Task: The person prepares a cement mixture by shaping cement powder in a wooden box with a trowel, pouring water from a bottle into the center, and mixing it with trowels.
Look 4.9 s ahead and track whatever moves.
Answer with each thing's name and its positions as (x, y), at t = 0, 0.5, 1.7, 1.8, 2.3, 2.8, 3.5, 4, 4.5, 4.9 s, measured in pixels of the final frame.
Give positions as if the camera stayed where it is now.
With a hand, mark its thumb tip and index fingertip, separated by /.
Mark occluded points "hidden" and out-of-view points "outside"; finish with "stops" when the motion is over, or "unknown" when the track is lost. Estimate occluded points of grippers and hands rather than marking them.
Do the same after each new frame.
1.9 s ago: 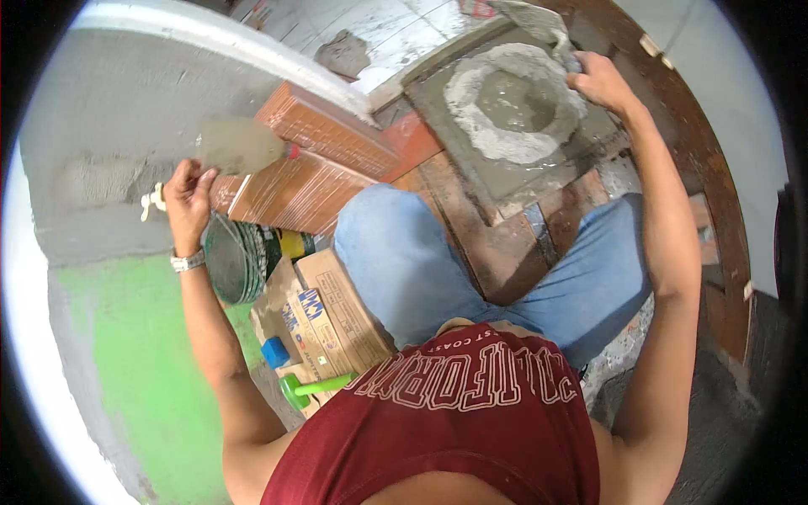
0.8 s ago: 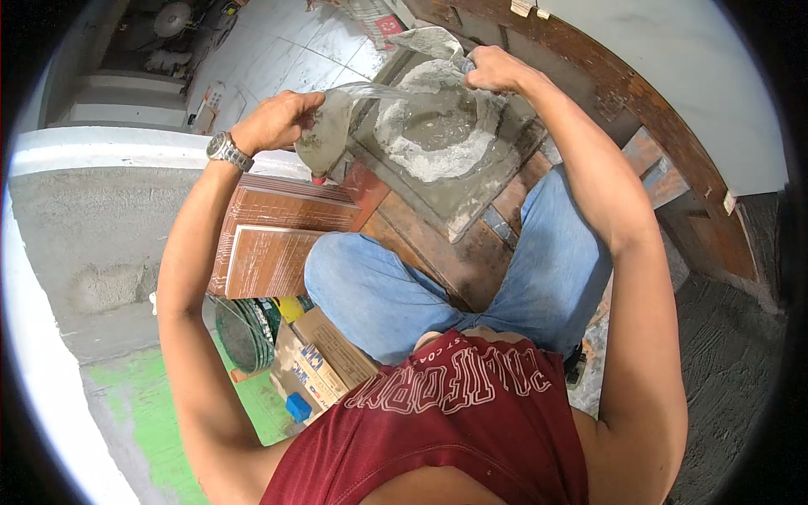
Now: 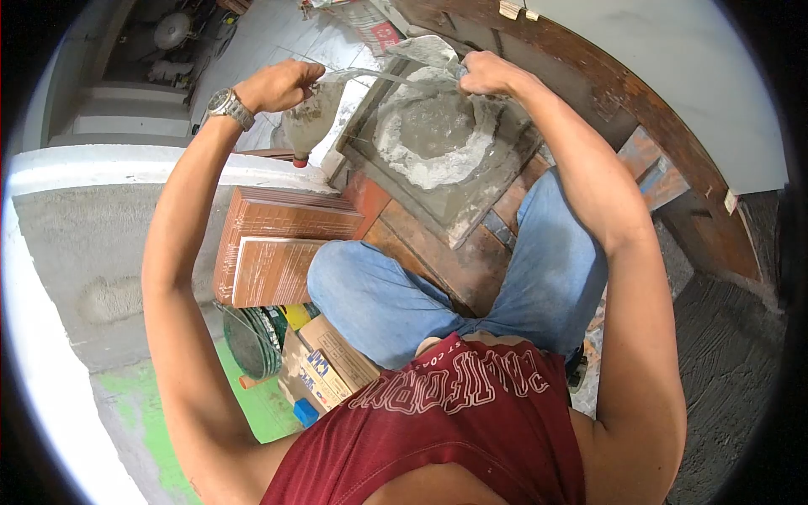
cut plastic bottle with red cap: (312, 117) (309, 116) (302, 114) (302, 113) (288, 126) (169, 304) (261, 325) (263, 322) (261, 323) (251, 340)
pointed metal trowel: (439, 56) (440, 58) (443, 54) (445, 55) (465, 87) (459, 126) (462, 54) (451, 61) (447, 64) (437, 64)
left hand: (304, 91)/(305, 82) (309, 83)/(311, 75) (335, 71)/(339, 70) (334, 70)/(337, 69) (274, 116)/(275, 99) (163, 319)/(159, 317) (256, 334)/(257, 336) (258, 331)/(262, 333) (250, 327)/(259, 337) (244, 342)/(242, 347)
right hand: (469, 83)/(476, 79) (470, 83)/(475, 79) (470, 81)/(478, 77) (469, 82)/(477, 78) (474, 116)/(481, 101) (474, 126)/(483, 111) (486, 92)/(485, 72) (477, 97)/(478, 76) (475, 99)/(477, 87) (462, 94)/(456, 79)

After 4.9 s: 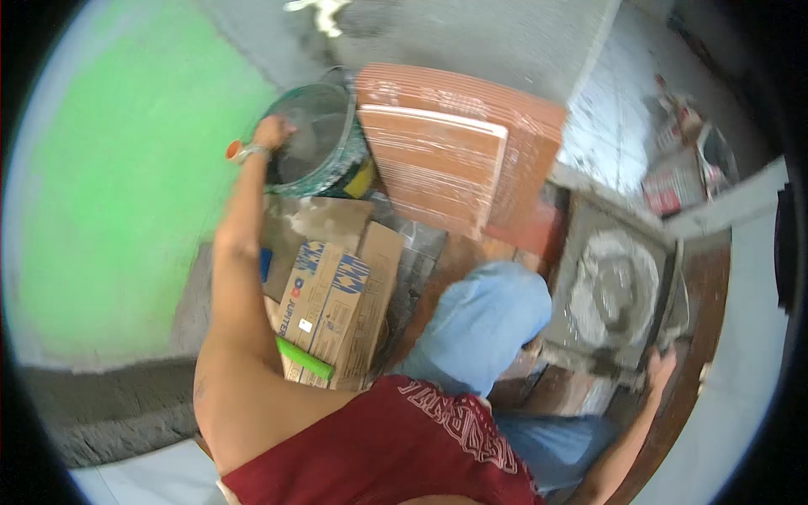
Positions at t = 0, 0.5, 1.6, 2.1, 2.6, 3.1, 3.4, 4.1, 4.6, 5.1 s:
cut plastic bottle with red cap: (300, 136) (269, 105) (669, 353) (647, 363) (642, 362) (636, 357) (633, 355) (635, 355) (656, 338) (582, 97)
pointed metal trowel: (674, 321) (685, 317) (710, 352) (714, 365) (713, 362) (711, 361) (708, 361) (709, 351) (717, 344) (710, 328)
left hand: (293, 129)/(284, 127) (242, 93)/(237, 93) (679, 342)/(680, 329) (669, 359)/(671, 351) (664, 360)/(665, 354) (660, 357)/(661, 351) (661, 359)/(660, 349) (663, 349)/(659, 345) (677, 312)/(673, 316) (572, 62)/(543, 66)
right hand: (654, 347)/(662, 334) (665, 345)/(671, 342) (698, 366)/(708, 354) (702, 378)/(707, 374) (699, 375)/(704, 370) (698, 377)/(703, 369) (697, 377)/(702, 369) (693, 370)/(703, 356) (693, 369)/(701, 357) (685, 355)/(696, 339)

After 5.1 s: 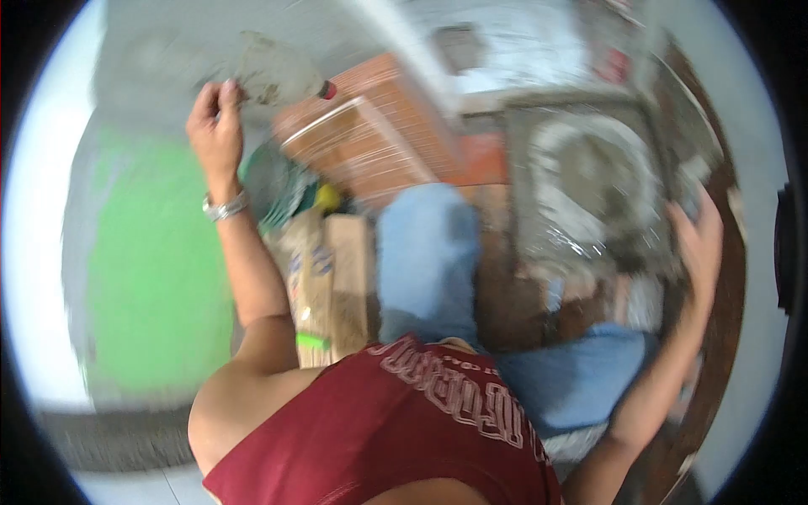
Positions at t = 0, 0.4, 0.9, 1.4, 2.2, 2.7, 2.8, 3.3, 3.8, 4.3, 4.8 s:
cut plastic bottle with red cap: (280, 74) (266, 201) hidden hidden hidden hidden hidden hidden hidden hidden hidden
pointed metal trowel: (693, 154) (646, 128) (642, 151) (647, 157) (634, 198) (580, 256) (576, 264) (575, 280) (610, 275) (660, 275) (574, 257)
left hand: (234, 83)/(241, 91) (253, 204)/(253, 197) (384, 202)/(372, 175) (403, 166)/(432, 186) (536, 402)/(565, 348) (510, 368)/(523, 365) (500, 366)/(504, 363) (485, 357)/(493, 350) (484, 358)/(492, 351) (493, 352)/(498, 350) (491, 347)/(493, 345)
right hand: (674, 209)/(686, 182) (635, 187)/(648, 158) (631, 179)/(641, 176) (629, 191)/(636, 191) (627, 242)/(644, 233) (582, 297)/(600, 288) (574, 307)/(594, 299) (579, 316)/(596, 312) (601, 316)/(616, 320) (649, 311)/(661, 317) (587, 291)/(602, 277)

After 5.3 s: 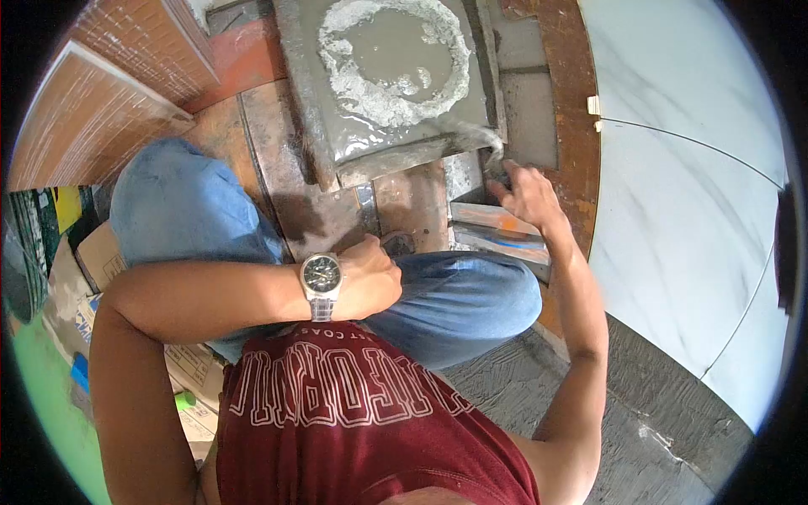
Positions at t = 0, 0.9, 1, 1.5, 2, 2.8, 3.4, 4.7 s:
pointed metal trowel: (485, 141) (498, 158) (505, 152) (518, 191) (585, 129) (538, 297) (476, 267) (480, 302)
left hand: (361, 295)/(365, 286) (368, 283)/(373, 277) (364, 283)/(369, 276) (364, 281)/(369, 275) (373, 299)/(378, 290) (380, 303)/(372, 269) (438, 145)/(439, 137) (430, 138)/(425, 135)
right hand: (494, 184)/(507, 173) (482, 187)/(492, 190) (489, 184)/(497, 189) (511, 222)/(525, 218) (550, 157)/(550, 157) (516, 328)/(518, 322) (475, 278)/(460, 279) (473, 310)/(469, 315)

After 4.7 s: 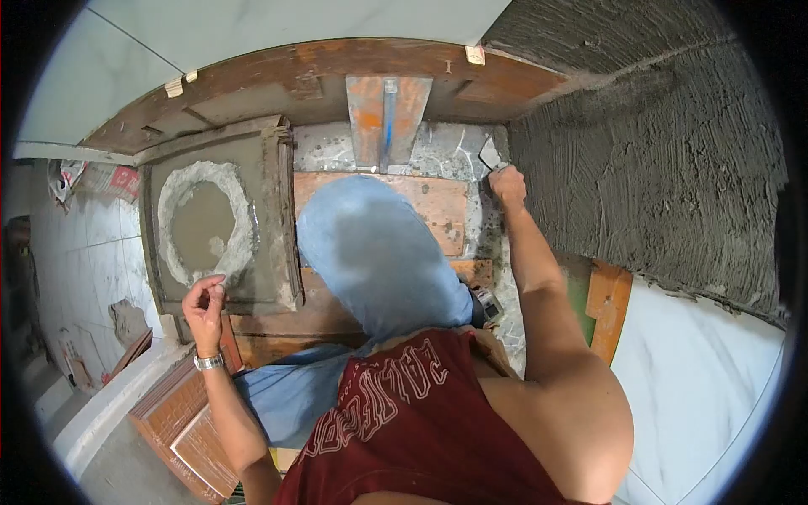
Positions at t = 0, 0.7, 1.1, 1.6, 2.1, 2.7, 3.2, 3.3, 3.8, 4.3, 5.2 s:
pointed metal trowel: (492, 158) (499, 169) (391, 169) (186, 231) (300, 161) (481, 153) (469, 144) (470, 141) (476, 145) (486, 168) (489, 169)
left hand: (218, 286)/(222, 281) (227, 328)/(226, 315) (251, 353)/(246, 332) (262, 364)/(257, 344) (263, 359)/(255, 338) (234, 291)/(235, 283) (224, 286)/(226, 282) (220, 290)/(222, 286) (219, 295)/(222, 289) (217, 296)/(219, 290) (205, 309)/(206, 302)
right hand: (497, 172)/(505, 175) (499, 192)/(516, 192) (424, 203)/(437, 173) (190, 208)/(191, 197) (338, 177)/(348, 149) (486, 165)/(481, 173) (465, 147)/(456, 148) (466, 144)/(454, 146) (474, 148)/(464, 149) (481, 176)/(480, 181) (484, 185)/(494, 186)

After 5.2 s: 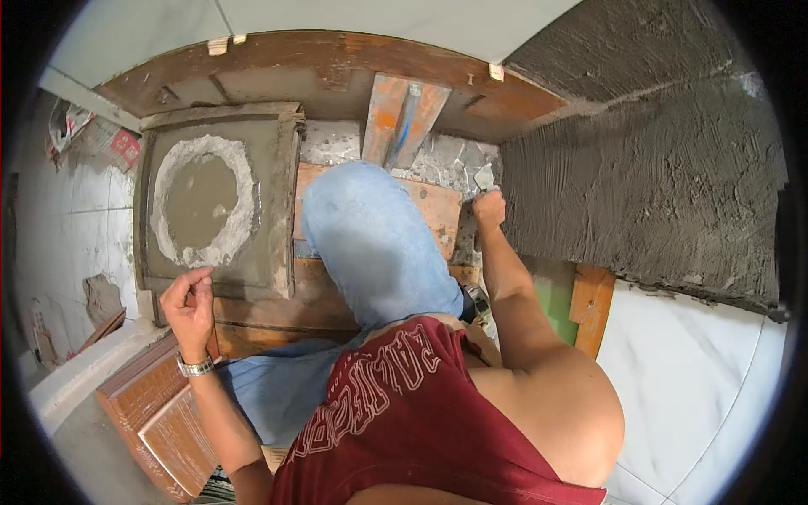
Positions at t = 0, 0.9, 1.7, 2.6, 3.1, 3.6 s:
pointed metal trowel: (485, 182) (386, 132) (293, 132) (492, 172) (502, 171) (448, 147)
left hand: (204, 279)/(206, 272) (247, 320)/(244, 296) (285, 354)/(284, 322) (297, 321)/(307, 312) (289, 335)/(291, 315) (294, 358)/(297, 321)
right hand: (479, 196)/(488, 198) (431, 161)/(431, 129) (348, 145)/(343, 108) (496, 186)/(504, 189) (498, 188)/(507, 192) (472, 211)/(493, 177)

